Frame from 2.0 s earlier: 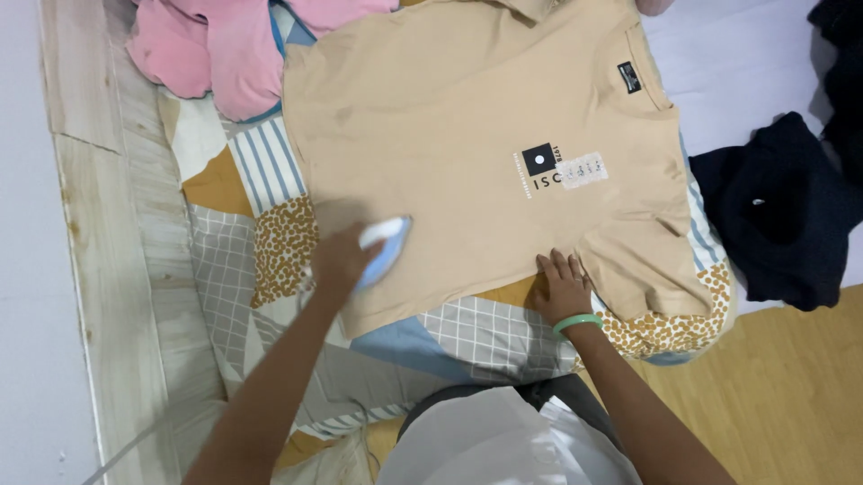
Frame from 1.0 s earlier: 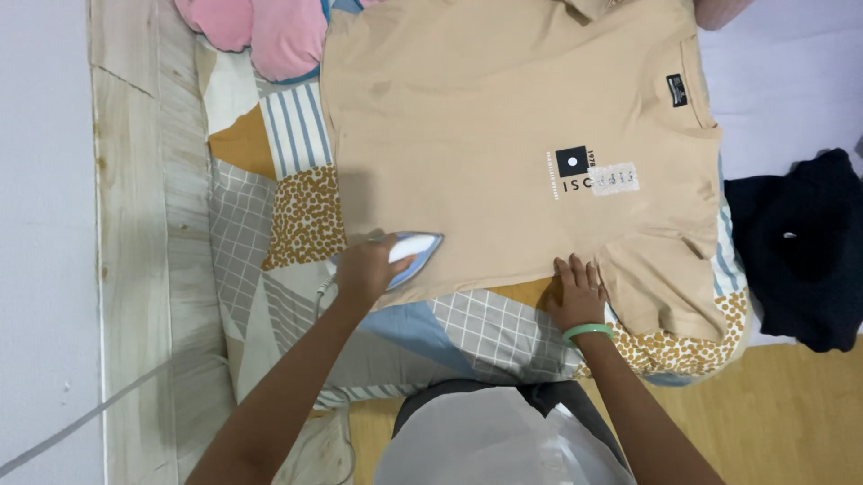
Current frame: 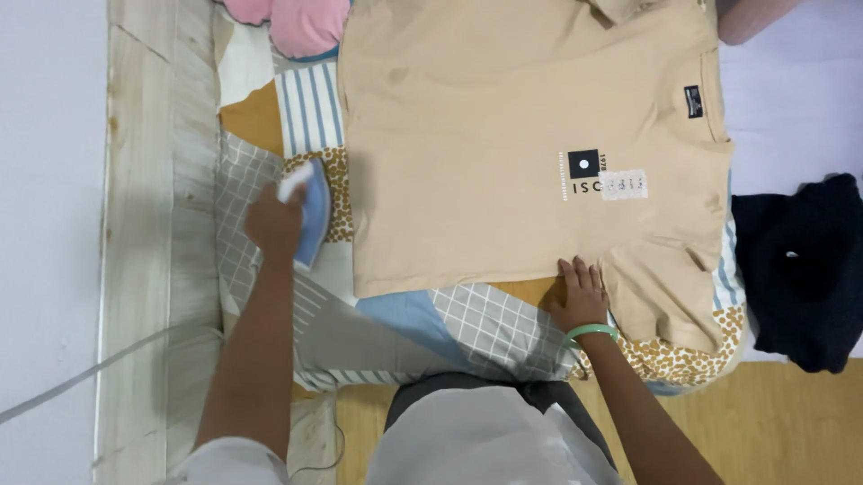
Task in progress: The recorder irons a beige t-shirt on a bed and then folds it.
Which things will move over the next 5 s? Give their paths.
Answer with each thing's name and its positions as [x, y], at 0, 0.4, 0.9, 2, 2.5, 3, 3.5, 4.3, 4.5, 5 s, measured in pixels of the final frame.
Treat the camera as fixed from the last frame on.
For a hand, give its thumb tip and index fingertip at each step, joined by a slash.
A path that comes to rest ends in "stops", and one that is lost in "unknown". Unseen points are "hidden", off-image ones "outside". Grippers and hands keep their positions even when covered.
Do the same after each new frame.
blue and white iron: [306, 206] [235, 182] [237, 192] [237, 192] [237, 192] [237, 192] [237, 192] [237, 192] [240, 188] [437, 279]
beige t-shirt: [523, 145] [523, 145] [523, 145] [526, 246] [528, 235] [524, 216] [529, 225] [533, 218] stops
left hand: [304, 187]/[276, 188] [238, 197]/[236, 202] [320, 237]/[312, 230] [347, 382]/[331, 384] [361, 258]/[343, 253] [366, 122]/[349, 113] [355, 97]/[354, 97] [280, 222]/[241, 221] [256, 195]/[239, 194] [450, 278]/[442, 259]
right hand: [554, 305]/[562, 260] [554, 300]/[562, 260] [694, 259]/[702, 257] [753, 375]/[769, 372] [607, 263]/[611, 230] [585, 141]/[588, 120] [564, 97]/[571, 86] [480, 154]/[487, 122] [477, 193]/[485, 163] [517, 287]/[539, 254]

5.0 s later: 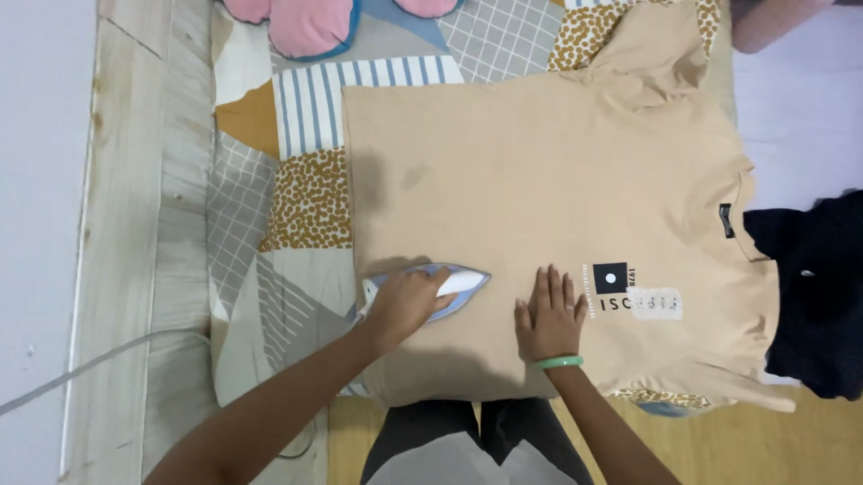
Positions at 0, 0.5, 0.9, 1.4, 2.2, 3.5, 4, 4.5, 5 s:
blue and white iron: [434, 290] [367, 241] [422, 249] [388, 223] [349, 147] [570, 246] [585, 109] [667, 101] [704, 146]
beige t-shirt: [546, 229] [546, 229] [546, 229] [546, 229] [546, 229] [546, 229] [546, 208] [544, 211] [544, 202]
left hand: [450, 297]/[441, 275] [374, 235]/[353, 224] [438, 250]/[424, 228] [402, 208]/[387, 194] [356, 122]/[333, 116] [598, 272]/[597, 249] [624, 96]/[600, 80] [714, 89]/[689, 71] [749, 147]/[726, 127]
right hand: [519, 303]/[545, 268] [523, 306]/[547, 270] [521, 310]/[545, 274] [521, 310]/[546, 275] [520, 310]/[547, 275] [706, 299]/[785, 301] [752, 314]/[753, 319] [768, 295]/[768, 317] [759, 296]/[764, 315]

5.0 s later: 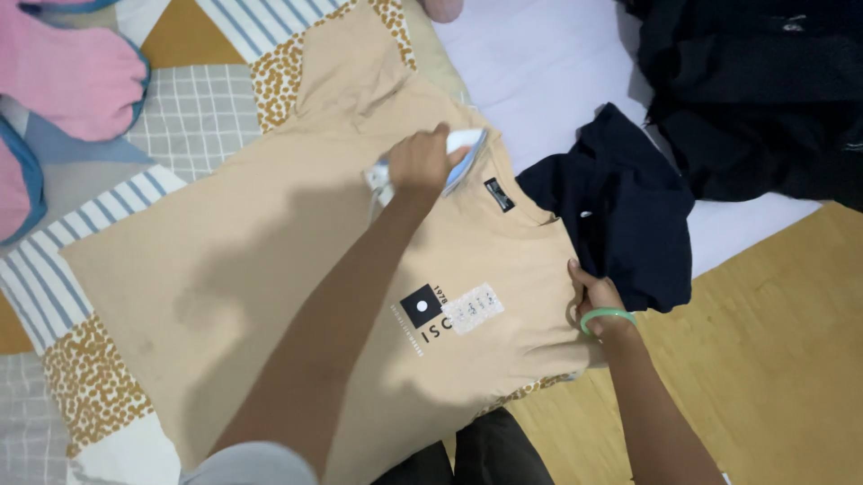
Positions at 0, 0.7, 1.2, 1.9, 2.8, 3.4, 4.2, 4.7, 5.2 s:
blue and white iron: [442, 162] [386, 294] [206, 214] [73, 351] [135, 448] [67, 453] outside outside outside
beige t-shirt: [344, 276] [354, 279] [356, 281] [376, 281] [355, 327] [355, 327] [355, 327] [355, 327] [341, 333]
left hand: [470, 152]/[444, 141] [418, 291]/[401, 266] [218, 170]/[186, 178] [95, 298]/[64, 311] [168, 374]/[147, 386] [95, 385]/[62, 399] [9, 474]/outside [22, 469]/outside [196, 441]/[177, 454]
right hand: [571, 263]/[582, 280] [579, 260]/[569, 258] [577, 255]/[570, 251] [598, 255]/[598, 259] [450, 340]/[465, 307] [434, 365]/[446, 319] [474, 331]/[490, 297] [486, 317]/[497, 284] [539, 294]/[558, 276]

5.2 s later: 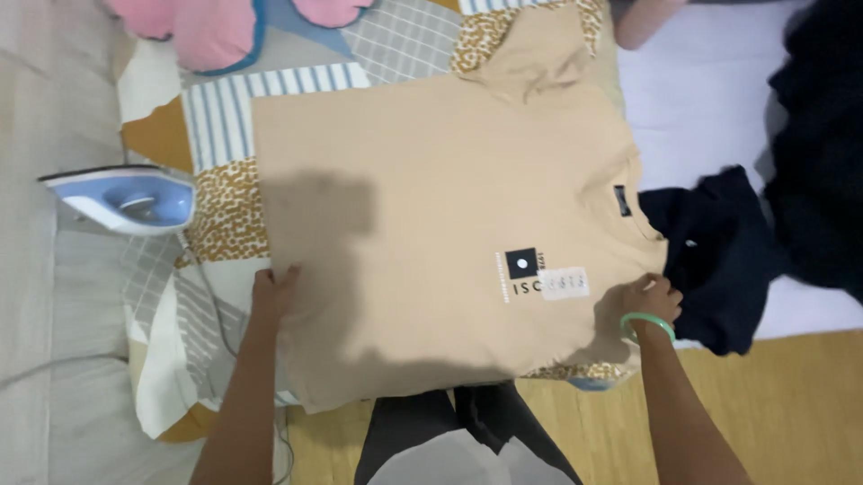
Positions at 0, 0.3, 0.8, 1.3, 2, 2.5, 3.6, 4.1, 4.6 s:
blue and white iron: [128, 199] [128, 199] [128, 199] [128, 199] [128, 199] [128, 199] [321, 115] [543, 152] [563, 162]
beige t-shirt: [456, 232] [453, 229] [454, 330] [449, 289] [444, 290] [452, 295] [472, 283] [485, 283] [480, 271]
left hand: [296, 267]/[274, 272] [287, 272]/[272, 269] [276, 425]/[273, 421] [469, 158]/[467, 157] [476, 140]/[457, 135] [420, 145]/[417, 142] [323, 119]/[306, 100] [555, 158]/[559, 138] [582, 163]/[571, 147]
right hand: [631, 281]/[653, 274] [634, 294]/[641, 298] [686, 448]/[693, 451] [569, 164]/[584, 139] [542, 123]/[547, 109] [536, 126]/[546, 102] [546, 184]/[546, 176] [633, 196]/[639, 197] [619, 183]/[617, 199]

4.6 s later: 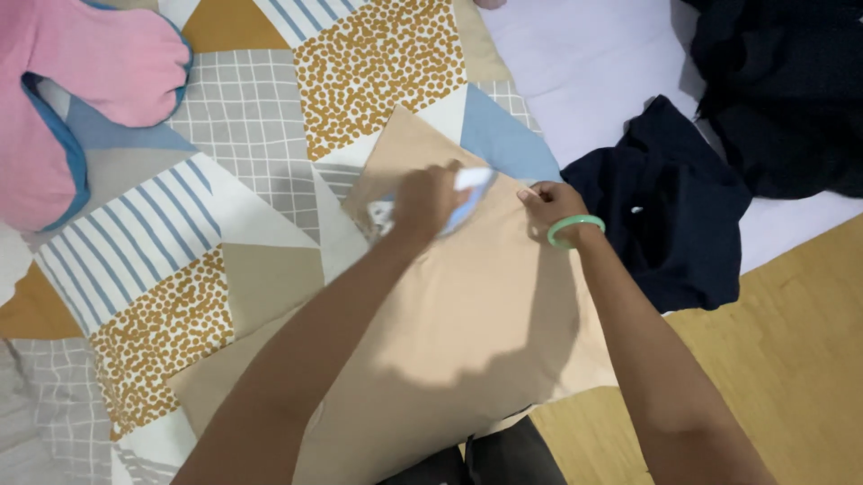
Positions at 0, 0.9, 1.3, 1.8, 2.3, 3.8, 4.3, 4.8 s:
blue and white iron: [445, 199] [446, 181] [457, 191] [420, 219] [385, 153] [145, 248] [1, 393] [16, 386]
left hand: [469, 188]/[452, 175] [478, 175]/[459, 159] [487, 189]/[469, 170] [434, 212]/[426, 187] [396, 133]/[372, 122] [123, 270]/[115, 255] outside [27, 398]/outside
right hand: [519, 191]/[527, 205] [531, 188]/[540, 200] [531, 185]/[536, 196] [531, 188]/[536, 199] [530, 187]/[530, 197] [532, 210]/[541, 204] [543, 224]/[571, 192] [555, 253]/[588, 223]

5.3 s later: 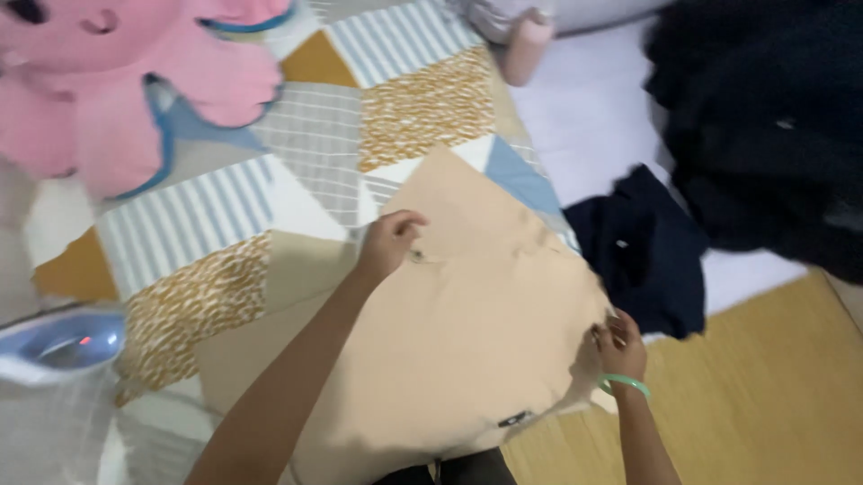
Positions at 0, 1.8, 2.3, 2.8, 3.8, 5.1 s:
beige t-shirt: [431, 344] [338, 205] [60, 239] outside [301, 251] [318, 245]
left hand: [410, 229]/[422, 224] outside unknown
right hand: [600, 327]/[614, 310] outside unknown

